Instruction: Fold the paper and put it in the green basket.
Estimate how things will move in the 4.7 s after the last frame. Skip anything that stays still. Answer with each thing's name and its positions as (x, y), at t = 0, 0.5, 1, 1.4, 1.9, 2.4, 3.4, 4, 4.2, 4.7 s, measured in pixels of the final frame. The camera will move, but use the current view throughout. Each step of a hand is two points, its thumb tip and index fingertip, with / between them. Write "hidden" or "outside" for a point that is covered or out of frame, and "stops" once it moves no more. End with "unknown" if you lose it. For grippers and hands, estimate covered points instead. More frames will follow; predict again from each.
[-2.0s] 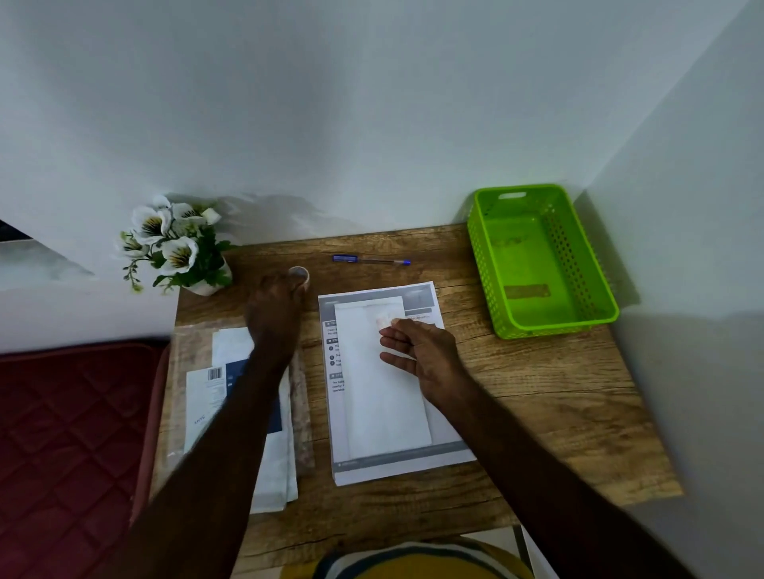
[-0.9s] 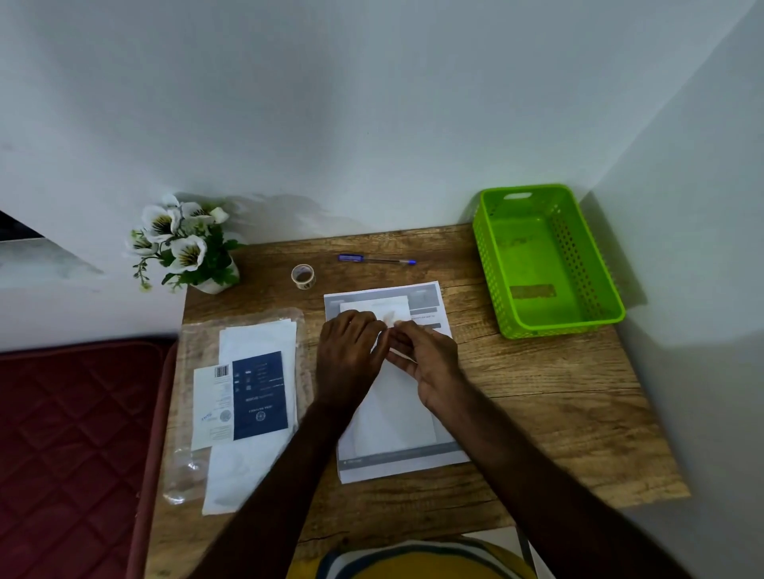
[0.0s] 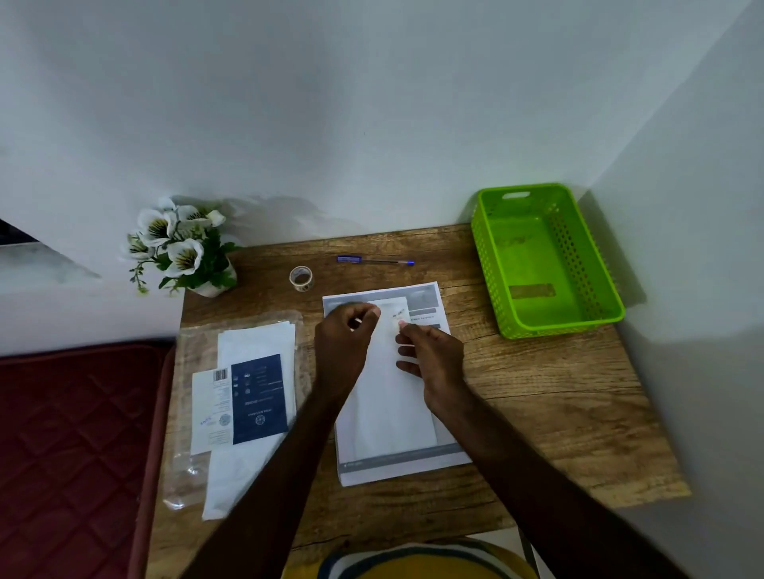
small stamp with clear tape: (396, 319) (399, 301) (399, 296) stops
left hand: (373, 307)/(372, 306) (383, 302)/(387, 301) (390, 301)/(387, 304) (392, 301)/(387, 304) (391, 303)/(389, 305) (390, 302)/(386, 300) (390, 302)/(384, 300) (389, 301)/(385, 299) (390, 302)/(384, 300) (360, 301)/(351, 299)
right hand: (401, 322)/(403, 329) (402, 310)/(404, 321) (401, 309)/(402, 322) (402, 307)/(403, 322) (401, 310)/(408, 326) (395, 300)/(425, 312) (394, 314)/(412, 330) (413, 296)/(415, 319) (399, 310)/(414, 324) (410, 312)/(416, 318)

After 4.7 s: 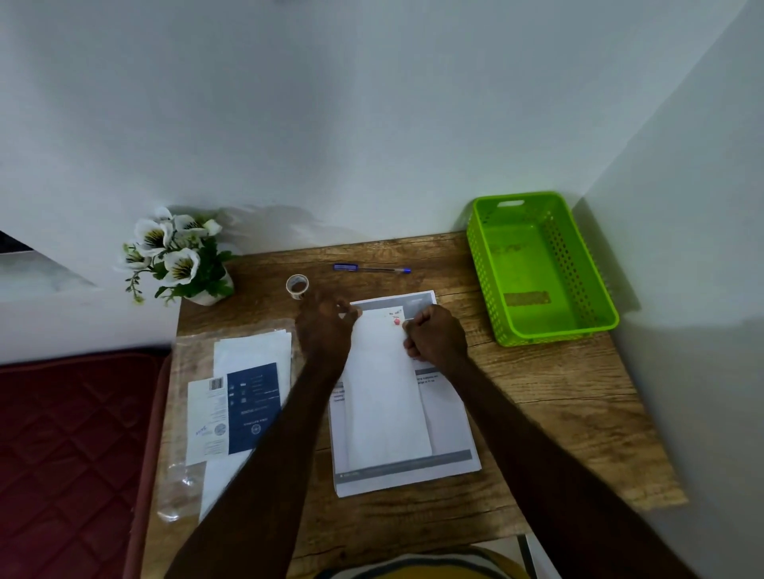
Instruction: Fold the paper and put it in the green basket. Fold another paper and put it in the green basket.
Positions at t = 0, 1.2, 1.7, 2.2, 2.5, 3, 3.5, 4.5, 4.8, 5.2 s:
white envelope with stamp: (384, 384) (383, 377) (381, 382) (372, 379) (377, 369) (380, 374) (547, 233) (501, 234) (513, 249) (524, 278)
left hand: (356, 309)/(347, 307) (350, 305)/(347, 306) (348, 307)/(347, 310) (345, 300)/(343, 301) (337, 294)/(340, 300) (328, 294)/(344, 307) (343, 335)/(339, 325) (358, 356)/(354, 336) stops
right hand: (406, 320)/(412, 325) (397, 298)/(396, 315) (389, 308)/(388, 317) (396, 313)/(391, 315) (388, 333)/(385, 327) (397, 366)/(390, 360) (572, 229)/(576, 270) (504, 240)/(514, 258) (494, 243)/(495, 260) (456, 272)/(456, 269)

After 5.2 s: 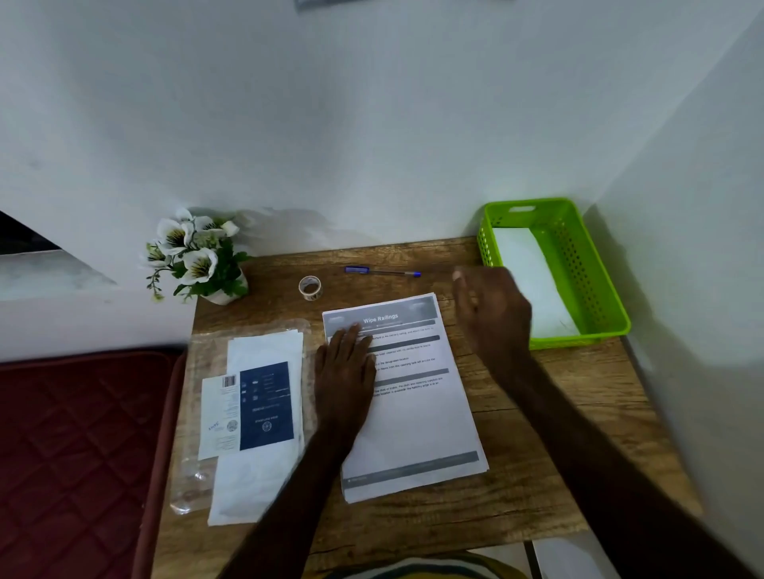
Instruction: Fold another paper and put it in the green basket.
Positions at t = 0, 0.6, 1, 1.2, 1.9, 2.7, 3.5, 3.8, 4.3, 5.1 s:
left hand: (370, 359)/(366, 337) (372, 349)/(363, 319) (375, 330)/(356, 288) (376, 329)/(363, 294) (376, 331)/(360, 294) (357, 348)/(368, 319) (374, 357)/(367, 331) (375, 356)/(366, 326) (381, 356)/(368, 311) (380, 353)/(366, 320)
right hand: (467, 275)/(467, 271) (410, 331)/(422, 289) (409, 331)/(411, 282) (410, 331)/(410, 286) (411, 333)/(410, 283) (429, 337)/(418, 314) (387, 355)/(387, 327) (436, 346)/(440, 317) (407, 355)/(414, 309) (412, 345)/(413, 318)

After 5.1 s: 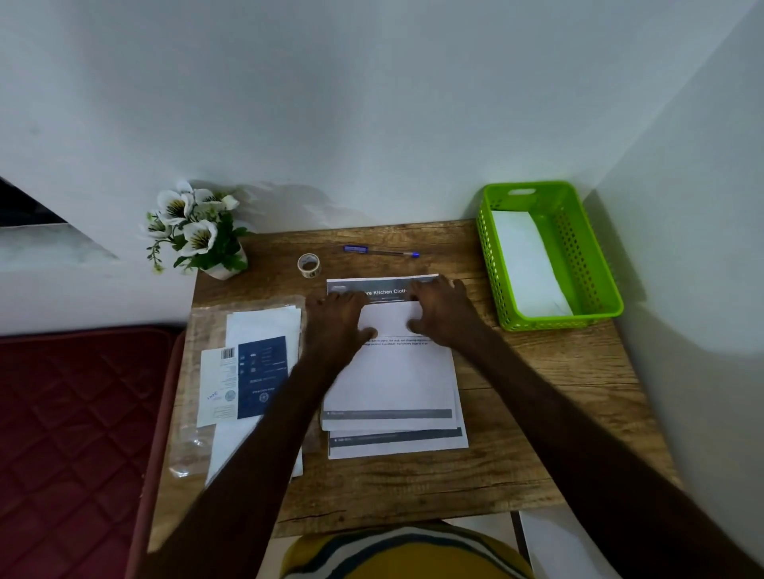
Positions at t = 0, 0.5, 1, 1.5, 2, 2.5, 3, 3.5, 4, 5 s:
printed sheet headed Wipe Railings: (389, 364) (387, 348) (387, 343) (378, 344) (385, 342) (386, 343) (388, 343) (386, 318) stops
left hand: (375, 329)/(363, 297) (358, 332)/(365, 309) (370, 340)/(366, 312) (369, 341)/(362, 313) (372, 338)/(361, 307) (377, 341)/(369, 298) (376, 339)/(362, 295) (355, 334)/(363, 308) (370, 344)/(362, 312) (368, 343)/(359, 312)
right hand: (408, 323)/(410, 297) (419, 324)/(413, 308) (411, 341)/(412, 318) (385, 336)/(386, 307) (414, 336)/(421, 302) (411, 339)/(410, 298) (406, 340)/(406, 297) (417, 319)/(410, 304) (413, 348)/(415, 316) (403, 340)/(411, 307)

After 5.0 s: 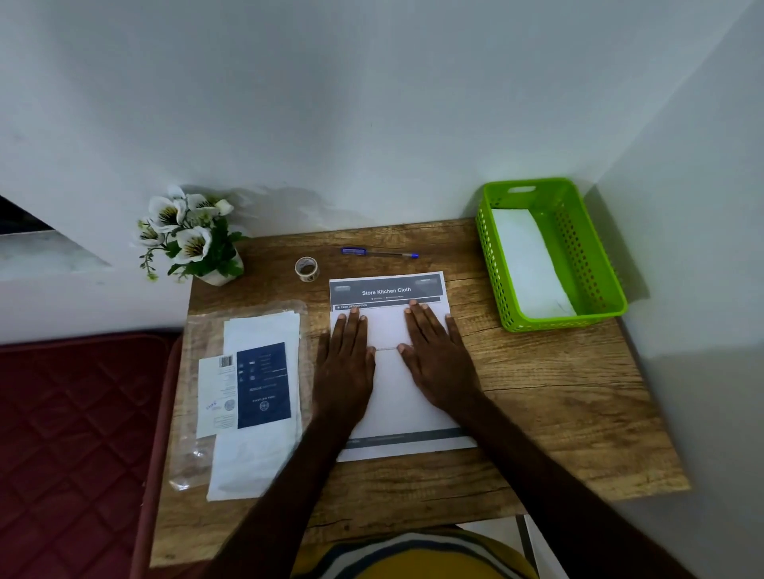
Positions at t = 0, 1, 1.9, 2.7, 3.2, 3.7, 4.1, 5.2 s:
plain white envelope: hidden hidden (252, 451) (233, 458) (213, 446) (294, 374) (314, 373) (274, 354)
left hand: (369, 348)/(359, 316) (305, 343)/(294, 315) (220, 367)/(215, 335) (222, 364)/(221, 334) unknown
right hand: (405, 343)/(412, 309) (374, 378)/(373, 366) (281, 491)/(285, 483) (255, 481)/(255, 475) (276, 406)/(273, 406) (366, 301)/(352, 309) (404, 323)/(393, 336) (366, 368)/(370, 360)

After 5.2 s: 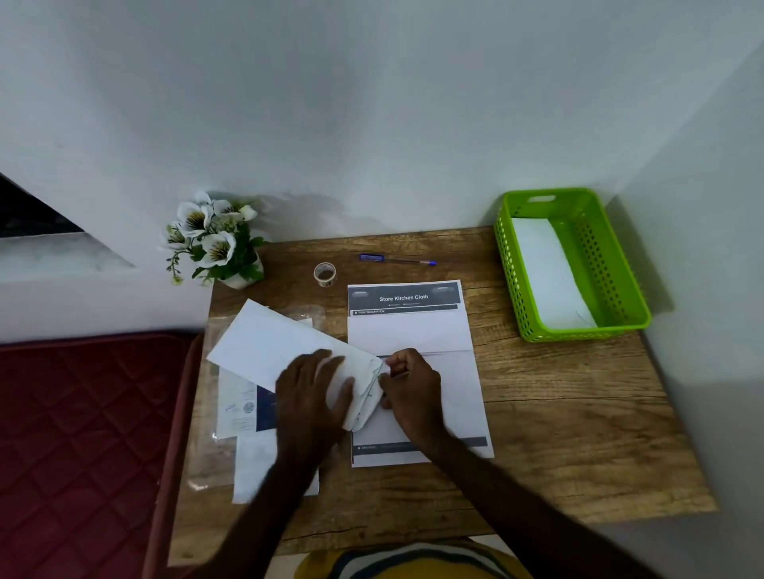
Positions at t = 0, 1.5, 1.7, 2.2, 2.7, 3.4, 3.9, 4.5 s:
printed sheet headed Wipe Railings: (409, 332) (411, 341) (414, 341) (425, 334) (467, 327) (422, 400) (415, 383) (445, 395)
printed paper stack headed Store Kitchen Cloth: (448, 376) (448, 376) (448, 376) (427, 393) (436, 426) (430, 433) (434, 403) (419, 350)
left hand: (350, 381)/(335, 359) (368, 392)/(344, 368) (367, 393)/(344, 368) (368, 392)/(345, 367) (369, 393)/(346, 372) (371, 415)/(347, 378) (367, 407)/(347, 380) (359, 391)/(348, 377)
right hand: (383, 375)/(387, 367) (432, 337)/(474, 332) (434, 337)/(471, 332) (464, 322)/(474, 315) (524, 322)/(525, 311) (469, 362)/(466, 368) (453, 325)/(452, 330) (498, 371)/(492, 380)

